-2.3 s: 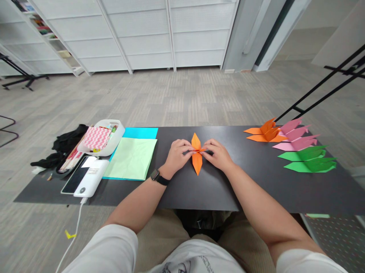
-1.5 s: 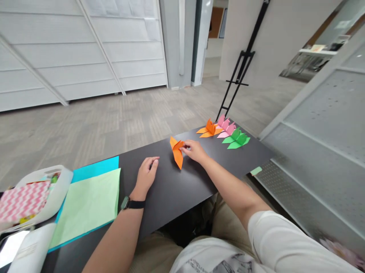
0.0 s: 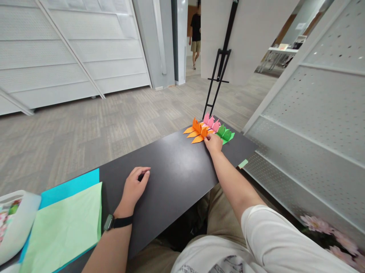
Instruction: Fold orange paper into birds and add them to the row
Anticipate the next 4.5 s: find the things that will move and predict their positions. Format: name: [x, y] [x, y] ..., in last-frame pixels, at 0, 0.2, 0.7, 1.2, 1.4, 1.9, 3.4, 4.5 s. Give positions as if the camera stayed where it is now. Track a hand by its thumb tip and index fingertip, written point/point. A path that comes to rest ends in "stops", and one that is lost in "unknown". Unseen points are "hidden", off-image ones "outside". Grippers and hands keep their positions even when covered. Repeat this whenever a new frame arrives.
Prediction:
light green paper sheet: [66, 228] [66, 228] [66, 228] [66, 228] [66, 228] [66, 228] [72, 227] [75, 218]
left hand: [148, 172]/[150, 170] [148, 172]/[150, 170] [148, 172]/[150, 170] [148, 172]/[150, 170] [148, 172]/[150, 171] [146, 173]/[149, 170] [100, 202]/[89, 203] [74, 220]/[75, 220]
right hand: [206, 138]/[206, 139] [206, 138]/[206, 139] [206, 138]/[206, 138] [206, 138]/[206, 138] [206, 138]/[206, 138] [208, 137]/[208, 136] [153, 158]/[149, 158] [152, 157]/[149, 158]

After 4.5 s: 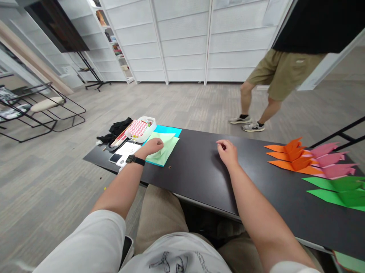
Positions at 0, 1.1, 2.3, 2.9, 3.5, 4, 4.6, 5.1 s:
light green paper sheet: [162, 146] [221, 154] [218, 155] [213, 157] [214, 157] [218, 155] [215, 152] [215, 152]
left hand: [162, 147]/[162, 147] [218, 161]/[219, 158] [217, 169]/[214, 149] [215, 157]/[215, 146] [210, 152]/[208, 139] [213, 163]/[215, 149] [211, 158]/[213, 153] [213, 167]/[215, 163]
right hand: [219, 145]/[216, 144] [252, 137]/[249, 138] [231, 148]/[236, 142] [217, 153]/[219, 144] [216, 152]/[220, 144] [225, 151]/[229, 145] [227, 154]/[225, 151] [227, 156]/[224, 153]

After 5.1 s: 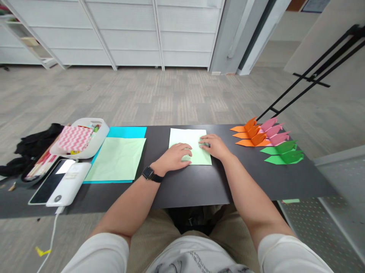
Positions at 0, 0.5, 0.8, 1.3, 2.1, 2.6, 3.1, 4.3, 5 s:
light green paper sheet: [190, 147] [190, 146] [189, 141] [190, 136] [191, 136] [193, 137] [190, 146] [185, 146] [186, 146]
left hand: [191, 163]/[192, 158] [191, 160]/[192, 160] [185, 149]/[186, 151] [173, 139]/[175, 136] [175, 143]/[176, 142] [179, 143]/[173, 145] [179, 144]/[182, 140] [188, 153]/[187, 145] [188, 153]/[187, 145]
right hand: [201, 146]/[198, 144] [201, 146]/[199, 144] [210, 137]/[200, 141] [209, 139]/[204, 139] [211, 138]/[210, 139] [209, 142]/[212, 142] [204, 151]/[206, 150] [192, 152]/[191, 151] [192, 154]/[192, 150]

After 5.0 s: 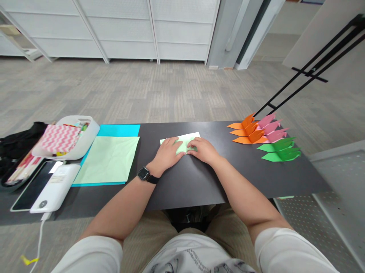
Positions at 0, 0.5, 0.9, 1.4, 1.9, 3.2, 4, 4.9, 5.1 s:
light green paper sheet: [182, 144] [182, 144] [183, 145] [183, 144] [189, 141] [188, 140] [175, 139] [184, 145] [184, 145]
left hand: [184, 152]/[183, 144] [184, 152]/[183, 143] [184, 152]/[182, 143] [184, 152]/[184, 142] [177, 150]/[174, 136] [161, 145]/[162, 131] [178, 147]/[179, 145] [184, 157]/[184, 158] [184, 157]/[185, 158]
right hand: [188, 152]/[188, 149] [199, 150]/[199, 146] [210, 144]/[210, 141] [188, 151]/[186, 144] [196, 147]/[194, 140] [194, 146]/[193, 140] [201, 145]/[190, 141] [202, 150]/[201, 151] [202, 148]/[202, 149]

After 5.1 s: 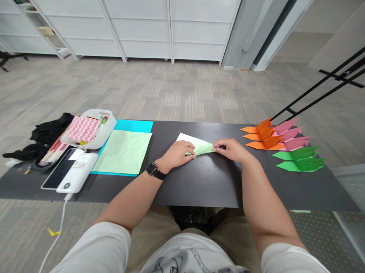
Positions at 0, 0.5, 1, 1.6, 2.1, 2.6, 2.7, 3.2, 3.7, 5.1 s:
light green paper sheet: [195, 145] [195, 145] [195, 145] [198, 149] [201, 144] [199, 142] [199, 141] [202, 144] [199, 140] [199, 154]
left hand: [194, 156]/[195, 158] [194, 156]/[196, 153] [194, 156]/[195, 149] [195, 157]/[197, 152] [195, 154]/[197, 149] [189, 144]/[192, 146] [186, 142]/[189, 143] [187, 145]/[191, 144] [191, 150]/[188, 149] [190, 149]/[190, 147]
right hand: [213, 150]/[213, 151] [211, 144]/[209, 146] [209, 144]/[208, 143] [209, 146]/[208, 144] [210, 141]/[211, 138] [215, 136]/[214, 136] [216, 138]/[215, 134] [208, 145]/[204, 141] [208, 148]/[206, 148] [208, 146]/[203, 146]

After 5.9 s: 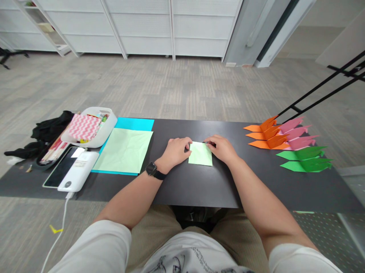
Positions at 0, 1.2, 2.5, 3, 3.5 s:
left hand: [189, 151]/[192, 145] [192, 157]/[194, 148] [194, 157]/[199, 151] [193, 153]/[197, 148] [193, 154]/[198, 149]
right hand: [208, 144]/[203, 144] [209, 143]/[207, 142] [206, 147]/[203, 143] [205, 148]/[201, 140] [204, 152]/[200, 149]

